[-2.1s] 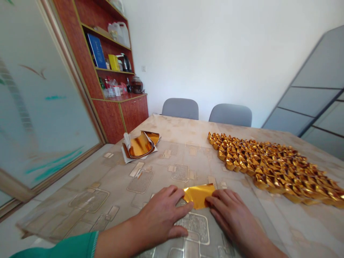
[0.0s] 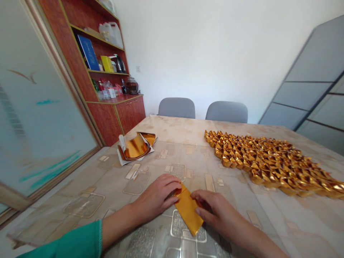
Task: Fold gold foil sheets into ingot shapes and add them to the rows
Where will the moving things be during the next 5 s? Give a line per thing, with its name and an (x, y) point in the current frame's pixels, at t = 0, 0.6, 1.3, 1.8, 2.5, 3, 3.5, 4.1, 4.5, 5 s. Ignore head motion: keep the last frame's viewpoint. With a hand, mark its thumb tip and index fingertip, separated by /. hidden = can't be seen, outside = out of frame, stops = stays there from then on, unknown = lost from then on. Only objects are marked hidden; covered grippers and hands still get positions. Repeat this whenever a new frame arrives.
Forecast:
folded gold foil sheet: (188, 209) (180, 213) (181, 208) (179, 209) (179, 209) (183, 210) (183, 210) (186, 207) (183, 211) (188, 211)
left hand: (180, 197)/(185, 191) (186, 196)/(185, 200) (176, 235)/(173, 238) (166, 229)/(162, 236) (165, 228)/(166, 228) (169, 248)/(176, 238) (159, 240)/(174, 235) (175, 234)/(179, 232) (175, 220)/(173, 222) (185, 215)/(182, 213)
right hand: (198, 210)/(190, 208) (184, 227)/(182, 233) (184, 231)/(183, 230) (181, 217)/(184, 226) (185, 219)/(185, 222) (189, 220)/(192, 219) (191, 220)/(193, 221) (194, 213)/(192, 181) (192, 216)/(190, 217) (195, 211)/(190, 207)

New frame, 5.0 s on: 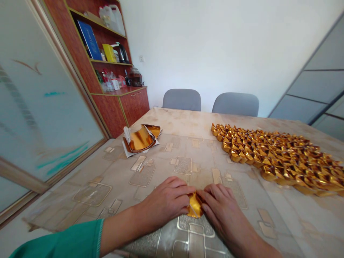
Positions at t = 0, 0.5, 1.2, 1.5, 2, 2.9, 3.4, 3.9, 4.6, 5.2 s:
folded gold foil sheet: (195, 205) (198, 202) (194, 203) (196, 200) (193, 202) (193, 196) (192, 197) stops
left hand: (191, 209)/(188, 207) (189, 206)/(195, 196) (192, 202)/(190, 193) (193, 199)/(186, 204) (186, 225)/(191, 213) (185, 219)/(191, 212) (185, 220)/(190, 213) (184, 218)/(191, 212) (182, 223)/(196, 209) (175, 241)/(194, 213)
right hand: (201, 205)/(196, 201) (215, 209)/(209, 197) (203, 197)/(204, 200) (206, 203)/(207, 209) (201, 211)/(199, 213) (197, 191)/(200, 194) (198, 188)/(199, 194) (197, 188)/(199, 192) (194, 197)/(199, 194) (201, 197)/(201, 195)

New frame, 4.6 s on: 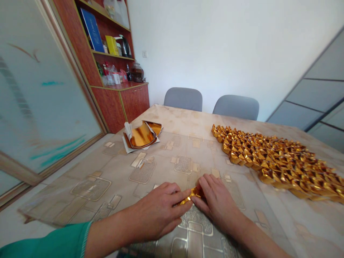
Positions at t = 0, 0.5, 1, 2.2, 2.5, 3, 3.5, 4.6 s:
folded gold foil sheet: (192, 196) (191, 198) (191, 199) (189, 198) (190, 199) (201, 185) (199, 177) (196, 169)
left hand: (181, 221)/(196, 208) (175, 239)/(195, 212) (170, 244)/(192, 212) (186, 202)/(185, 196) (185, 200)/(183, 196) (198, 186)/(194, 192) (200, 173)/(195, 180) (198, 169)/(192, 169)
right hand: (193, 196)/(199, 193) (200, 196)/(201, 194) (198, 200)/(194, 189) (198, 194)/(197, 192) (201, 192)/(201, 194) (206, 182)/(208, 186) (209, 178)/(206, 181) (202, 183)/(202, 184)

